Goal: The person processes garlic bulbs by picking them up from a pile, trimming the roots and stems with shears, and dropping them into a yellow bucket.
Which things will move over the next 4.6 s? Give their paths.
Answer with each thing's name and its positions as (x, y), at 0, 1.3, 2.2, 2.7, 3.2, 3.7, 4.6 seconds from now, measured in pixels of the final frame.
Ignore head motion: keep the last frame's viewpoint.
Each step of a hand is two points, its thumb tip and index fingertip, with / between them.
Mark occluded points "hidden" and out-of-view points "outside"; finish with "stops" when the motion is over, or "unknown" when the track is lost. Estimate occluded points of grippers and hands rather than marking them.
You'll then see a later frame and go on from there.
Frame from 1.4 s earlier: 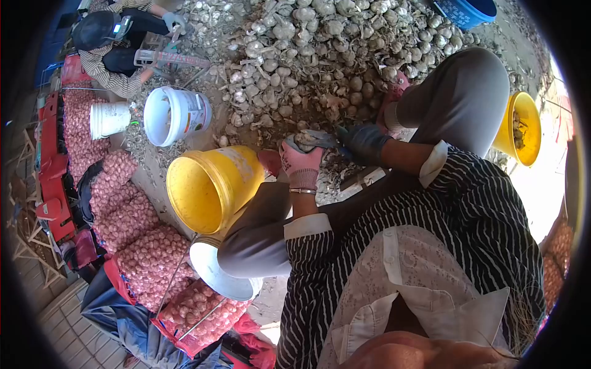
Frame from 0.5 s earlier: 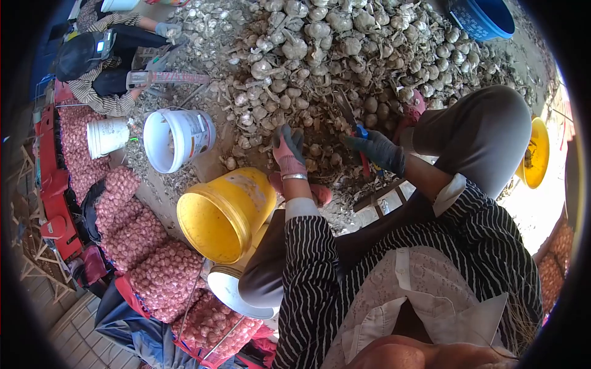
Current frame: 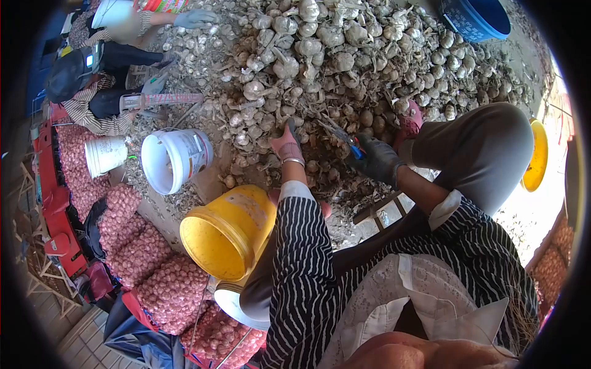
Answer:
shears with blue and red handles: (349, 141) (341, 191) (354, 168) (344, 176) (356, 183) (339, 180) (351, 199)
garlic bulb: (280, 132) (308, 188) (331, 194) (216, 272) hidden hidden hidden
garlic bulb: hidden (314, 233) (314, 233) (314, 233) (312, 222) (309, 210) (323, 238)
left hand: (286, 121)/(282, 131) (313, 195)/(296, 185) (335, 205)/(329, 190) (269, 225)/(276, 223) (312, 172)/(304, 157) (311, 184)/(300, 171) (335, 204)/(325, 196)
right hand: (352, 161)/(358, 142) (355, 195)/(352, 169) (365, 179)/(367, 170) (358, 181)/(364, 171) (357, 200)/(365, 185) (350, 195)/(352, 170) (368, 203)/(367, 190)

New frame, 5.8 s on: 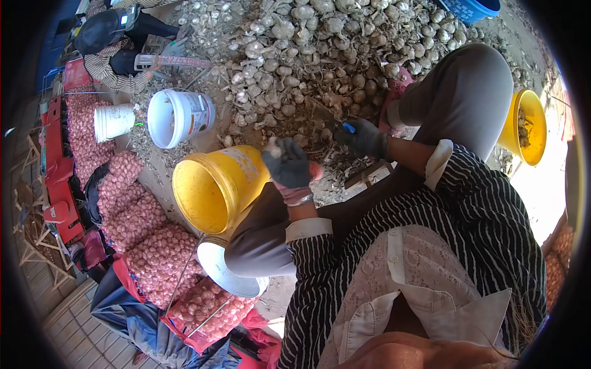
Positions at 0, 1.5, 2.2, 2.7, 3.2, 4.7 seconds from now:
shears with blue and red handles: (339, 124) (330, 122) (338, 124) (339, 127) (386, 102) (340, 104)
garlic bulb: hidden (303, 127) (287, 135) (303, 132) (207, 199) hidden
left hand: (264, 153)/(276, 141) (313, 132)/(296, 119) (293, 140)/(287, 127) (291, 141)/(305, 128) (272, 139)/(275, 134) (306, 146)/(292, 140)
right hand: (336, 139)/(342, 139) (342, 126)/(338, 104) (347, 136)/(351, 130) (343, 144)/(345, 137) (396, 113)/(402, 106) (341, 122)/(345, 110)

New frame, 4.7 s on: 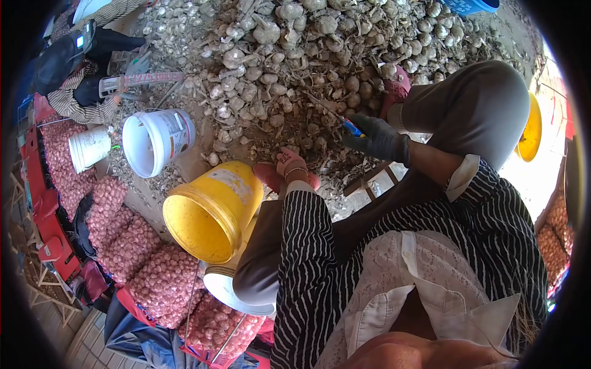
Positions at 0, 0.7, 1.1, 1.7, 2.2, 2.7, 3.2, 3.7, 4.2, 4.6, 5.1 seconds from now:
shears with blue and red handles: (343, 120) (335, 141) (346, 159) (345, 152) (349, 106) (346, 105) (334, 110) (339, 141) (338, 154) (353, 122) (346, 103)
garlic bulb: hidden (292, 140) (303, 168) (328, 168) (197, 249) hidden hidden hidden hidden hidden hidden
garlic bulb: hidden hidden hidden hidden hidden (269, 80) (278, 107) (320, 156) (294, 163) (230, 219) hidden
left hand: (299, 156)/(283, 151) (300, 149)/(291, 134) (317, 177)/(314, 162) (332, 176)/(327, 164) (219, 228)/(211, 204) (279, 79)/(260, 83) (288, 110)/(272, 99) (324, 159)/(304, 143) (291, 175)/(292, 159) (228, 227)/(225, 199) (285, 91)/(264, 88)
right hand: (346, 143)/(348, 125) (354, 154)/(346, 119) (367, 166)/(351, 134) (365, 153)/(361, 144) (342, 125)/(347, 128) (339, 122)/(345, 124) (345, 125)/(348, 103) (353, 150)/(357, 137) (350, 176)/(350, 157) (349, 145)/(351, 146) (336, 120)/(338, 129)

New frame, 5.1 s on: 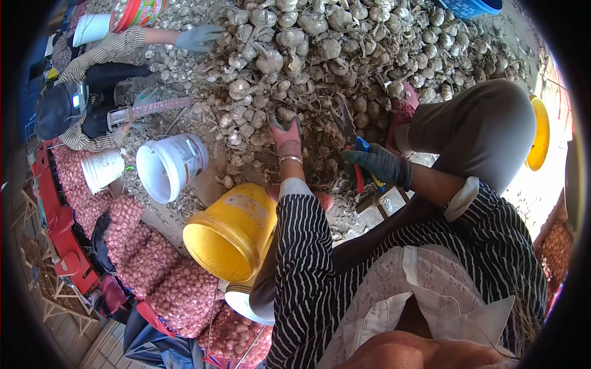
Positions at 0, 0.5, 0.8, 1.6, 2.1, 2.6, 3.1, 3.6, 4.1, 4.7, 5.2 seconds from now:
shears with blue and red handles: (354, 137) (346, 142) (338, 163) (353, 165) (347, 186) (373, 135) (351, 139) (341, 157) (343, 180) (342, 184) (348, 184)
garlic bulb: (285, 116) (282, 132) (296, 163) (347, 187) (302, 199) (214, 281) hidden hidden hidden hidden hidden
garlic bulb: hidden hidden hidden hidden hidden hidden hidden (270, 156) (315, 193) (310, 193) (320, 192)
left hand: (293, 118)/(272, 115) (293, 133)/(270, 128) (312, 167)/(281, 159) (353, 197)/(332, 178) (300, 210)/(300, 194) (235, 261)/(227, 247) (294, 150)/(280, 140) (272, 167)/(273, 152) (309, 194)/(318, 182) (314, 200)/(303, 189) (330, 195)/(320, 185)
right hand: (344, 156)/(346, 161) (346, 167)/(354, 148) (353, 168)/(352, 143) (361, 171)/(364, 160) (353, 207)/(353, 194) (362, 146)/(357, 161) (343, 153)/(346, 162) (340, 177)/(346, 166) (355, 199)/(359, 175) (359, 186)/(349, 160) (370, 183)/(355, 164)

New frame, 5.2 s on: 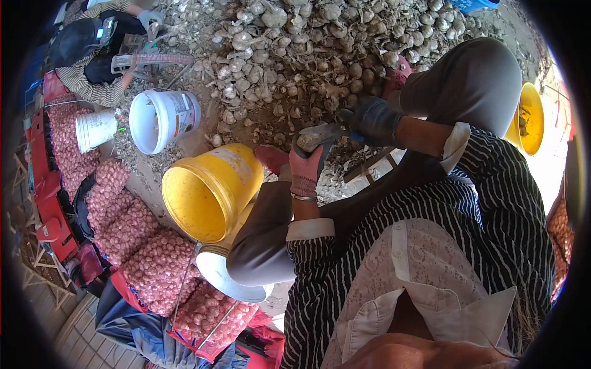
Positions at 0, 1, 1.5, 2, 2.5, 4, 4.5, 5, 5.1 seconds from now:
shears with blue and red handles: (338, 132) (337, 92) (334, 94) (327, 109) (331, 131) (340, 87) (327, 96) (329, 120) (331, 121)
garlic bulb: hidden hidden (274, 94) (304, 110) (292, 137) hidden hidden hidden hidden
garlic bulb: hidden hidden hidden hidden hidden hidden (269, 97) (304, 127) (311, 131)
left hand: (318, 145)/(309, 134) (261, 114)/(255, 108) (281, 95)/(265, 95) (307, 108)/(309, 100) (301, 144)/(277, 127) (266, 70)/(244, 82) (247, 100)/(261, 90) (288, 128)/(300, 116) (295, 131)/(306, 118)
right hand: (360, 132)/(346, 112) (331, 107)/(337, 112) (335, 110)/(346, 102) (336, 127)/(341, 111) (348, 135)/(342, 111) (331, 99)/(337, 107) (333, 114)/(337, 93) (341, 133)/(343, 112) (345, 135)/(346, 115)

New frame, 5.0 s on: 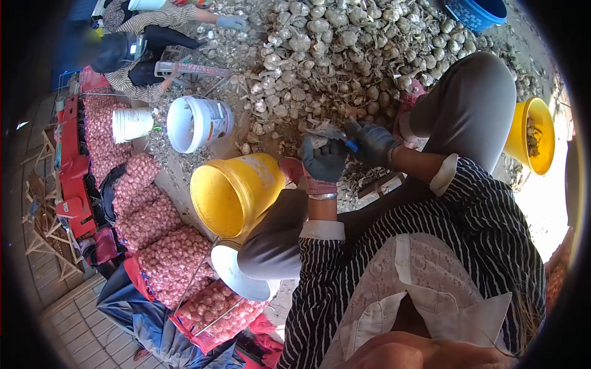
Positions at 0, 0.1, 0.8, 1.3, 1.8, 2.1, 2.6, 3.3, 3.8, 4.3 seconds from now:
shears with blue and red handles: (340, 136) (341, 137) (341, 140) (347, 147) (351, 131) (341, 150) (345, 154) (353, 140) (346, 121) (339, 138)
garlic bulb: (319, 140) (324, 144) (321, 145) (329, 151) (294, 149) (322, 151) (326, 157) (304, 164) (304, 159) (306, 152)
left hand: (305, 140)/(317, 131) (310, 142)/(321, 133) (308, 142)/(321, 133) (312, 142)/(319, 139) (277, 154)/(290, 143) (309, 152)/(324, 139) (315, 153)/(326, 148) (301, 152)/(308, 145) (328, 151)/(344, 137) (317, 151)/(293, 147)
right hand: (349, 147)/(352, 129) (352, 149)/(354, 132) (350, 153)/(351, 136) (361, 157)/(358, 144) (358, 150)/(360, 133) (348, 160)/(350, 135) (352, 168)/(352, 154) (352, 165)/(352, 163) (343, 150)/(337, 118) (355, 147)/(353, 127)

